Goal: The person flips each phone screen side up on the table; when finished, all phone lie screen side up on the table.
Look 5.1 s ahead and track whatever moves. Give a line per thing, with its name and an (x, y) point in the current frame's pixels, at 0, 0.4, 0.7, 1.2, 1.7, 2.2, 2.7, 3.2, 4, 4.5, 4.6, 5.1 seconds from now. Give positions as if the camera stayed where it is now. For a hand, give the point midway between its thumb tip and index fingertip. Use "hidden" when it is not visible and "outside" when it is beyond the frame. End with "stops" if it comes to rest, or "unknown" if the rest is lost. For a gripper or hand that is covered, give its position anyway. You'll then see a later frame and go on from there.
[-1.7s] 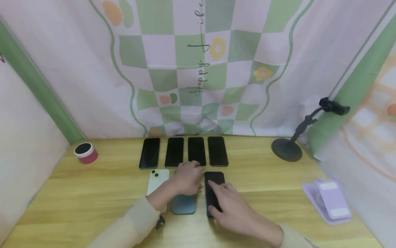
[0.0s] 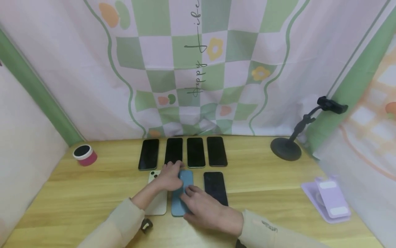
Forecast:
blue smartphone: (183, 193) (182, 193) (183, 194) (182, 196) (182, 195) (182, 195) (183, 192) (185, 189) (190, 189) (187, 191) stops
left hand: (190, 174) (192, 174) (190, 174) (190, 177) (190, 169) (188, 174) (189, 175) (193, 169) (201, 177) (197, 186) stops
right hand: (190, 206) (191, 205) (192, 206) (191, 208) (191, 205) (191, 204) (193, 198) (196, 190) (205, 190) (199, 197) (198, 197) (196, 200)

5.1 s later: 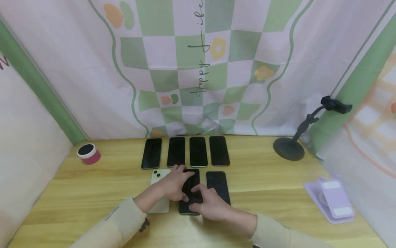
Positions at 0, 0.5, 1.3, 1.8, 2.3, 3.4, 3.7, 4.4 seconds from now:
left hand: (199, 186) (197, 182) (168, 181) (170, 181) (170, 173) (166, 174) (163, 170) (178, 169)
right hand: (198, 199) (194, 194) (170, 204) (170, 204) (170, 206) (169, 202) (168, 196) (172, 189)

